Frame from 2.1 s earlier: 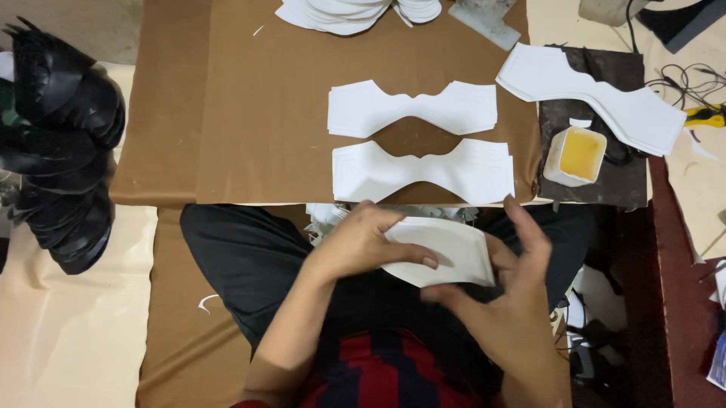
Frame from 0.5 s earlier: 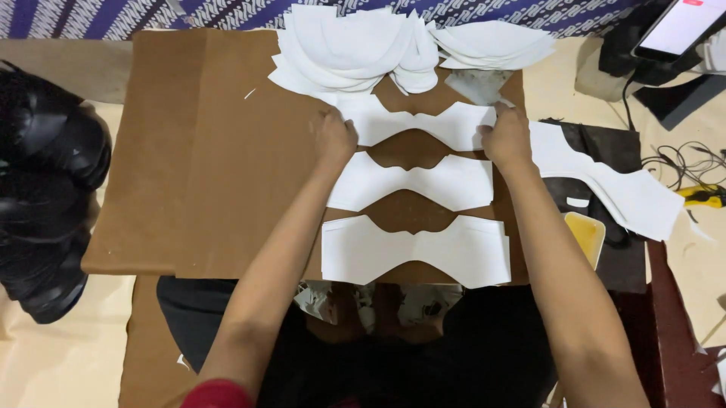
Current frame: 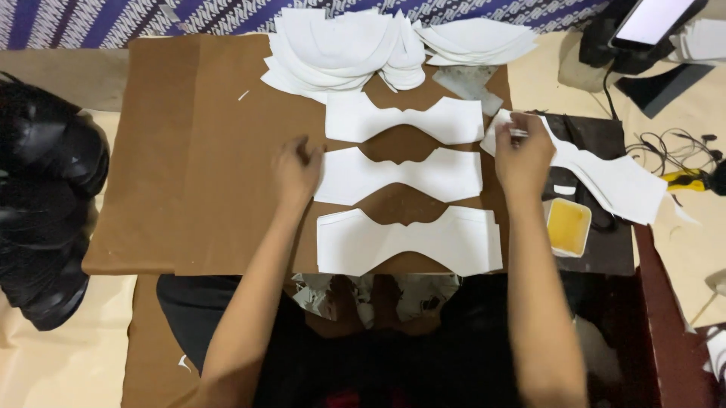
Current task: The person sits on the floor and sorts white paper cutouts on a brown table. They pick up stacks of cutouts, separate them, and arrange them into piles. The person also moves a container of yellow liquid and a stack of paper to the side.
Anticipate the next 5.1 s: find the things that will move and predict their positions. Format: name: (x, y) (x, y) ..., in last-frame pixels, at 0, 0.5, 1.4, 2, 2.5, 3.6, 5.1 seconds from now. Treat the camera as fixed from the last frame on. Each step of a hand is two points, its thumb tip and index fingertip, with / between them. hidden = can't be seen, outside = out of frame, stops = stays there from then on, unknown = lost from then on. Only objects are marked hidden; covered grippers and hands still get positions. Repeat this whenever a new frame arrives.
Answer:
stack of bow-shaped white cutouts: (408, 237) (411, 230) (411, 215) (403, 215) (412, 221) stops
stack of leaf-shaped white cutouts: (476, 41) (476, 41) (476, 41) (476, 41) (476, 41) (479, 28) (496, 29)
left hand: (322, 150)/(305, 141) (339, 229)/(325, 222) (364, 257)/(345, 193) (355, 260)/(328, 191) (297, 160)/(302, 157) (297, 162)/(302, 163) (302, 170)/(305, 170)
right hand: (499, 132)/(509, 123) (483, 241)/(505, 225) (456, 256)/(471, 191) (458, 253)/(471, 181) (452, 134)/(454, 116) (484, 17)/(516, 38) (508, 20)/(532, 33)

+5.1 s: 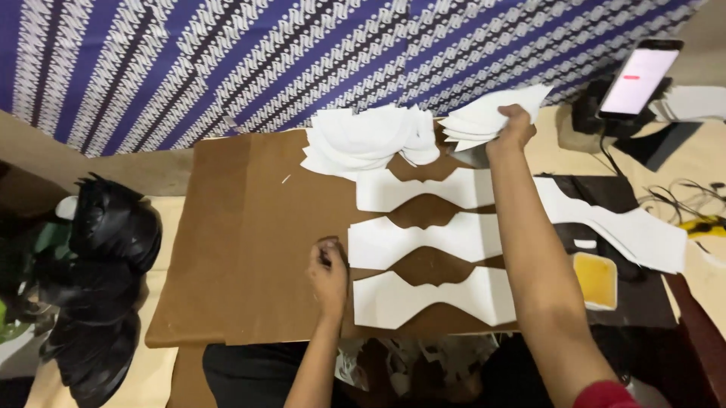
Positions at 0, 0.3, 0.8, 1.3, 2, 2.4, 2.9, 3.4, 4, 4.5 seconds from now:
stack of leaf-shaped white cutouts: (492, 117) (452, 270) (431, 358) (429, 361) (408, 351) (408, 349) (391, 360) (375, 367) (409, 336) (418, 311)
leaf-shaped white cutout: hidden hidden hidden (471, 331) (493, 352) (500, 354) (436, 362) (416, 366) (444, 339) (605, 221)
left hand: (330, 245)/(332, 244) (375, 296)/(356, 258) (439, 359)/(434, 321) (441, 374)/(431, 324) (418, 356)/(410, 313) (402, 360)/(401, 315) (405, 362)/(389, 327) (379, 360)/(368, 337) (409, 340)/(399, 316) (421, 322)/(416, 301)
right hand: (502, 109)/(525, 116) (469, 266)/(473, 200) (457, 362)/(482, 300) (477, 344)/(473, 339) (474, 349)/(485, 349) (488, 351)/(496, 355) (431, 361)/(451, 341) (428, 363)/(428, 346) (459, 340)/(459, 323) (622, 237)/(629, 228)

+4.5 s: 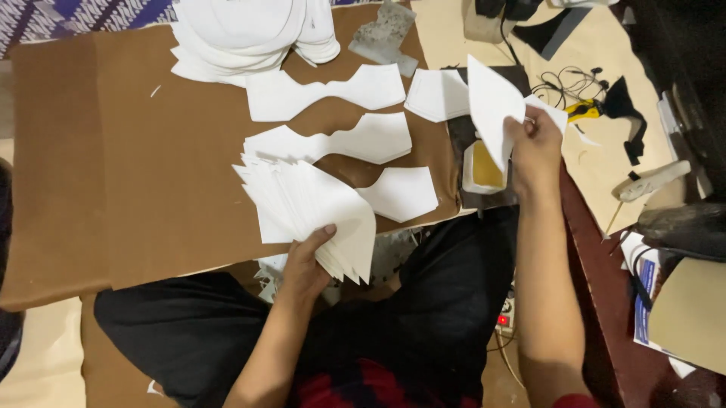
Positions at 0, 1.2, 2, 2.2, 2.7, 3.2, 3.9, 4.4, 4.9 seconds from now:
stack of leaf-shaped white cutouts: (312, 213) (342, 182) (278, 204) (238, 224) (291, 206) (308, 200) (311, 205) (278, 220) (291, 208)
leaf-shaped white cutout: (496, 108) (475, 98) stops
leaf-shaped white cutout: hidden (396, 203) (444, 188) (415, 181) (378, 136) (361, 134) stops
small bunch of leaf-shaped white cutouts: hidden hidden hidden hidden hidden (365, 195) (377, 198) (350, 187) (369, 72)
left hand: (333, 233)/(329, 215) (365, 221)/(360, 188) (310, 257)/(304, 218) (279, 260)/(268, 224) (318, 254)/(303, 210) (345, 254)/(322, 204) (344, 249)/(315, 205) (315, 239)/(289, 221) (291, 226)/(304, 209)
right hand: (510, 121)/(516, 113) (404, 212)/(420, 191) (459, 193)/(463, 182) (436, 185)/(444, 168) (403, 132)/(412, 117) (359, 218)/(370, 198) (374, 218)/(385, 206) (351, 198)/(363, 174) (377, 75)/(380, 51)

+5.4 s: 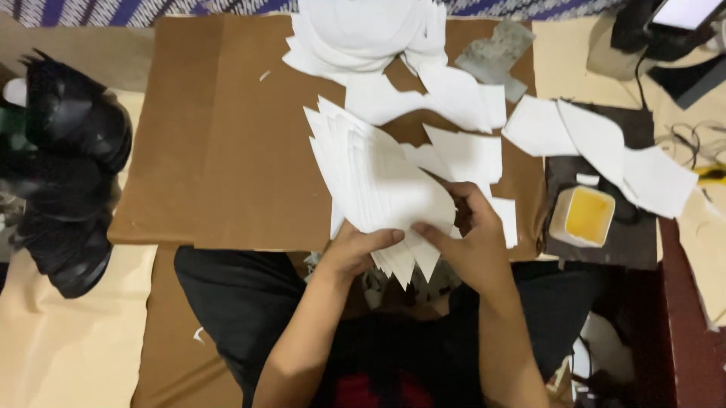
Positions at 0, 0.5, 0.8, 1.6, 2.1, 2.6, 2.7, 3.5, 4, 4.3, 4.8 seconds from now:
stack of leaf-shaped white cutouts: (380, 187) (386, 199) (343, 214) (380, 215) (377, 210) (337, 222) (340, 221) (373, 214) (372, 217) stops
leaf-shaped white cutout: hidden (453, 234) (433, 236) (461, 93) (461, 93) (461, 93) hidden hidden hidden hidden hidden
leaf-shaped white cutout: hidden hidden hidden hidden (442, 222) (454, 169) (467, 130) (454, 94) stops
fanned bunch of leaf-shaped white cutouts: hidden hidden hidden hidden hidden hidden hidden (436, 233) (484, 227) (470, 230) (456, 245)
left hand: (401, 247)/(389, 195) (401, 259)/(390, 208) (359, 262)/(349, 224) (397, 271)/(387, 220) (402, 266)/(385, 214) (363, 253)/(354, 222) (361, 254)/(356, 223) (393, 268)/(384, 219) (390, 277)/(382, 222) (380, 277)/(379, 228) (390, 275)/(384, 231)
right hand: (417, 229)/(439, 190) (450, 231)/(462, 225) (433, 236)/(440, 222) (440, 229)/(451, 207) (432, 236)/(438, 223) (460, 200)/(473, 174) (472, 165)/(492, 134) (424, 245)/(436, 230) (477, 239)/(494, 223) (466, 250)/(480, 235) (454, 251)/(459, 243)

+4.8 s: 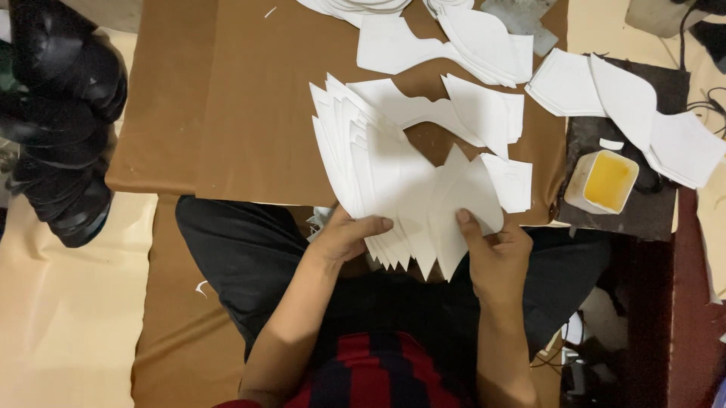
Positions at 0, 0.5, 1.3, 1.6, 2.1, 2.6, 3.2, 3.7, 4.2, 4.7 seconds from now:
stack of leaf-shaped white cutouts: (374, 176) (372, 173) (379, 188) (381, 188) (344, 183) (327, 182) (358, 193) (383, 188) (384, 189) (336, 191)
fanned bunch of leaf-shaped white cutouts: (465, 206) (475, 200) (482, 200) (494, 202) (440, 212) (493, 147) (482, 109) stops
leaf-shaped white cutout: hidden hidden hidden hidden hidden hidden hidden (442, 208) (448, 211) (494, 155)
left hand: (392, 235)/(389, 190) (393, 233)/(389, 188) (371, 227)/(384, 190) (387, 251)/(391, 197) (376, 230)/(370, 193) (363, 207)/(352, 178) (370, 231)/(371, 197) (394, 254)/(397, 211) (398, 250)/(401, 214) (359, 230)/(351, 194)
right hand: (462, 212)/(467, 206) (480, 212)/(488, 201) (487, 208)/(486, 208) (492, 214)/(494, 216) (441, 218)/(442, 213) (487, 165)/(514, 137) (511, 146)/(519, 137) (431, 219)/(441, 204) (434, 234)/(443, 214) (495, 167)/(522, 147)

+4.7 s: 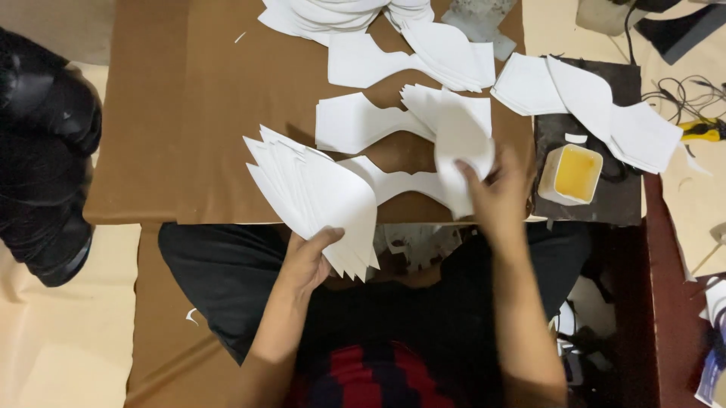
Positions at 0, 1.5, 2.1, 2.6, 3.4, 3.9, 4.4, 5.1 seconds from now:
stack of leaf-shaped white cutouts: (318, 201) (356, 184) (332, 171) (297, 191) (265, 178) (356, 187) (367, 187) (357, 186)
leaf-shaped white cutout: (463, 153) (450, 113) stops
leaf-shaped white cutout: hidden (423, 194) (419, 205) (414, 220) (478, 166) (459, 174) stops
leaf-shaped white cutout: hidden hidden hidden hidden hidden (389, 210) (415, 224) (529, 172)
left hand: (343, 236)/(333, 202) (383, 240)/(379, 204) (364, 223)/(358, 195) (327, 227)/(311, 196) (290, 220)/(271, 173) (353, 239)/(357, 198) (374, 242)/(379, 213) (381, 222)/(375, 195)
right hand: (465, 165)/(488, 144) (424, 215)/(436, 197) (425, 228)/(439, 204) (427, 230)/(434, 199) (506, 177)/(511, 132) (454, 189)/(459, 154) (441, 199)/(457, 147) (515, 208)/(528, 179)

